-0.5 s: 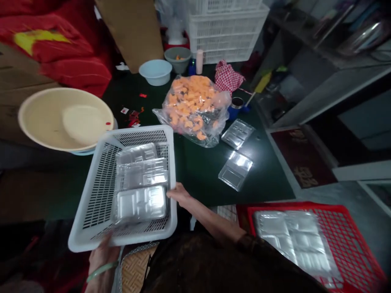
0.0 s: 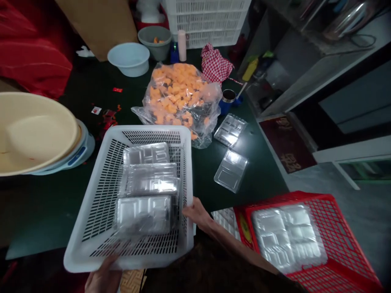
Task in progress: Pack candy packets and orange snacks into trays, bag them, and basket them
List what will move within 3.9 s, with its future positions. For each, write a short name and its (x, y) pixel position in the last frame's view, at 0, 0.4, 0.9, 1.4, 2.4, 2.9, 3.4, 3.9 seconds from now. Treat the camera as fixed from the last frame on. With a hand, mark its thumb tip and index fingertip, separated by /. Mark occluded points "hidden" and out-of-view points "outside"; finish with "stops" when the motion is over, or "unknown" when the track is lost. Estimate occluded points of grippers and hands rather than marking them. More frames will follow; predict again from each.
white plastic basket: (136, 195) (166, 182) stops
clear plastic compartment tray: (230, 130) (230, 130) (230, 130) (230, 131) (277, 221) (333, 254) (361, 273) (302, 227)
clear plastic compartment tray: (150, 181) (158, 179) stops
stack of clear plastic trays: (144, 215) (173, 204) stops
right hand: (183, 211)/(184, 210) (237, 174)/(238, 173) (249, 174)/(246, 171) (237, 140)/(238, 142) outside/(356, 271) outside outside (334, 270)/(322, 248)

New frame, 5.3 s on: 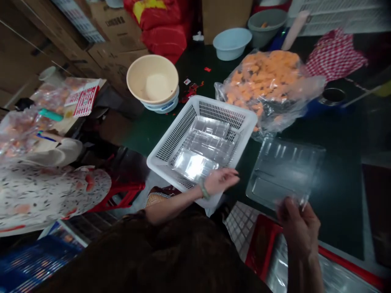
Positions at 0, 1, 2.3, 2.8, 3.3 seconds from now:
clear plastic compartment tray: (285, 173) (192, 134) (195, 162) (191, 165) hidden
clear plastic compartment tray: (206, 146) (206, 146) (206, 146) (204, 144) (197, 149)
left hand: (234, 178)/(235, 174) (167, 135)/(168, 132) (192, 167)/(195, 156) (188, 139)/(190, 135) (180, 139)/(177, 140)
right hand: (286, 200)/(287, 199) (199, 145)/(202, 148) (212, 147)/(218, 138) (212, 139)/(214, 139) (204, 139)/(207, 143)

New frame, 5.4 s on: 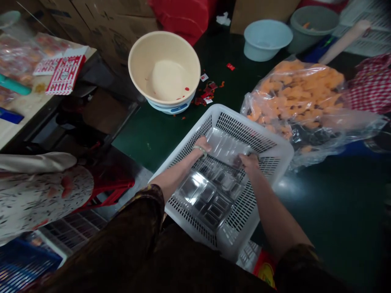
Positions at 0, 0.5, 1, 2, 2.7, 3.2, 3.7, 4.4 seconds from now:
clear plastic compartment tray: (227, 148) (234, 146) (204, 206) (202, 210) hidden hidden hidden hidden
clear plastic compartment tray: (220, 173) (220, 173) (220, 173) hidden (206, 208) (209, 216) stops
clear plastic compartment tray: hidden hidden hidden (217, 177) (217, 177) (216, 179) (245, 146) (222, 202)

